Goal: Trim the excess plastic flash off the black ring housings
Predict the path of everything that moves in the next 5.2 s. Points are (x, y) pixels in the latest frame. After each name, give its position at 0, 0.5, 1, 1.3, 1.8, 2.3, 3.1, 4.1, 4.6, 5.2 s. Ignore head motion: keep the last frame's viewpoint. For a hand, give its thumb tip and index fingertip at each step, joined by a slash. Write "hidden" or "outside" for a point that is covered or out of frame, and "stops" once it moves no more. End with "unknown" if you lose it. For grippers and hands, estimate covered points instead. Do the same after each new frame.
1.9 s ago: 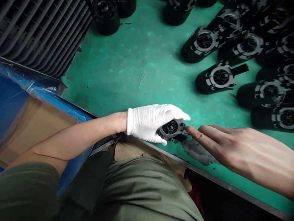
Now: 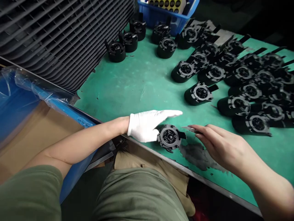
black ring housing: (169, 137) (169, 138) (169, 138) (169, 138) (171, 137) (171, 133) (177, 129) (170, 137) stops
utility knife: (195, 131) (189, 148) (188, 149) (188, 149) (193, 147) (200, 155) (212, 142) (185, 146) (184, 143) (183, 142)
left hand: (157, 137)/(183, 115) (165, 149)/(179, 131) (165, 152)/(177, 132) (165, 152)/(176, 133) (167, 151)/(172, 131) (171, 152)/(167, 128) (177, 147)/(187, 123) (171, 155)/(180, 123) (170, 154)/(180, 125) (171, 157)/(179, 126)
right hand: (198, 135)/(188, 128) (193, 156)/(186, 144) (195, 158)/(183, 145) (201, 160)/(182, 145) (196, 152)/(187, 145) (195, 154)/(188, 150) (202, 141)/(199, 136) (187, 154)/(182, 141) (200, 161)/(182, 140) (203, 156)/(182, 140)

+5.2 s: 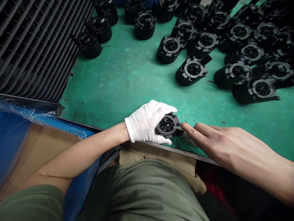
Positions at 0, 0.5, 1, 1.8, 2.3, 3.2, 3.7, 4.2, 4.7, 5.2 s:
utility knife: (183, 127) (203, 138) (186, 135) (181, 129) (180, 124) (187, 122) (186, 120) (197, 116) (190, 124) (184, 115)
left hand: (172, 145)/(175, 111) (170, 139)/(178, 114) (175, 141)/(169, 112) (174, 136)/(171, 114) (173, 136)/(172, 114) (170, 136)/(181, 109) (169, 136)/(180, 110) (171, 137)/(177, 109) (173, 143)/(169, 102) (173, 138)/(173, 108)
right hand: (206, 137)/(181, 125) (205, 138)/(195, 128) (190, 140)/(183, 130) (197, 137)/(183, 133) (198, 132)/(181, 128) (209, 127)/(184, 119) (209, 123)/(181, 119) (206, 118)/(190, 112) (197, 132)/(188, 119) (201, 118)/(182, 113)

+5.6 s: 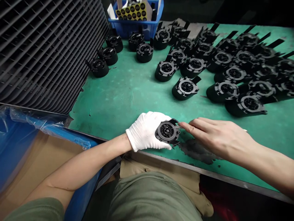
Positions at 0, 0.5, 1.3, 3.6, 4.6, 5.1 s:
black ring housing: hidden hidden hidden (232, 108) (166, 128) (164, 128)
utility knife: (181, 127) (180, 129) (180, 138) hidden (173, 161) (184, 167)
left hand: (173, 150)/(170, 120) (173, 151)/(169, 121) (175, 156)/(166, 122) (158, 120)/(155, 101) (178, 146)/(165, 125) (159, 129)/(167, 110)
right hand: (199, 130)/(179, 125) (196, 127)/(179, 126) (198, 144)/(177, 134) (227, 132)/(219, 125) (175, 132)/(171, 140) (176, 145)/(163, 147)

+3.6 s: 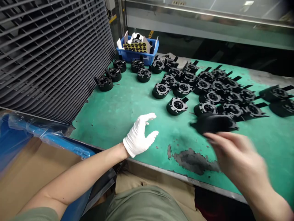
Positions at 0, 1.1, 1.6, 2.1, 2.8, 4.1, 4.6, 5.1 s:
black ring housing: (214, 125) (163, 139) (161, 139) (154, 143) (151, 142) (152, 144) stops
utility knife: hidden (169, 170) (179, 178) (208, 152) (192, 147) (167, 152) (164, 153) (164, 149)
left hand: (155, 132)/(154, 115) (173, 156)/(161, 137) (156, 140)/(163, 123) (163, 165)/(158, 123) (151, 173)/(158, 128) (154, 159)/(157, 132) (155, 162)/(160, 133) (156, 161)/(159, 132)
right hand: (212, 145)/(206, 138) (171, 142)/(167, 151) (172, 155)/(160, 158) (198, 149)/(192, 142) (187, 147)/(180, 142) (177, 163)/(164, 148) (179, 162)/(164, 150) (175, 155)/(170, 157)

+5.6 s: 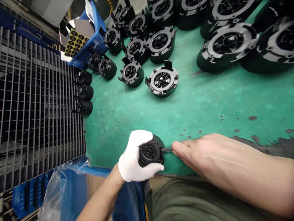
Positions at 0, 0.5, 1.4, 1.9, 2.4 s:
black ring housing: (151, 152) (151, 153) (151, 157) (158, 156) (151, 151)
utility knife: (170, 150) (170, 150) (173, 157) (187, 155) (178, 156)
left hand: (165, 171)/(151, 136) (165, 169)/(152, 138) (164, 174)/(148, 151) (163, 168)/(154, 167) (168, 174)/(157, 151)
right hand: (190, 155)/(186, 163) (172, 147)/(180, 153) (192, 157)/(186, 167) (184, 155)/(165, 143) (176, 155)/(162, 152)

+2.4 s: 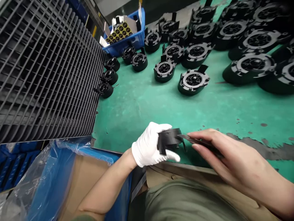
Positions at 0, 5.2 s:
black ring housing: (170, 140) (142, 62)
utility knife: (202, 144) (258, 127)
left hand: (186, 161)/(175, 141) (146, 67)/(143, 63)
right hand: (198, 145)/(186, 138) (263, 134)/(244, 120)

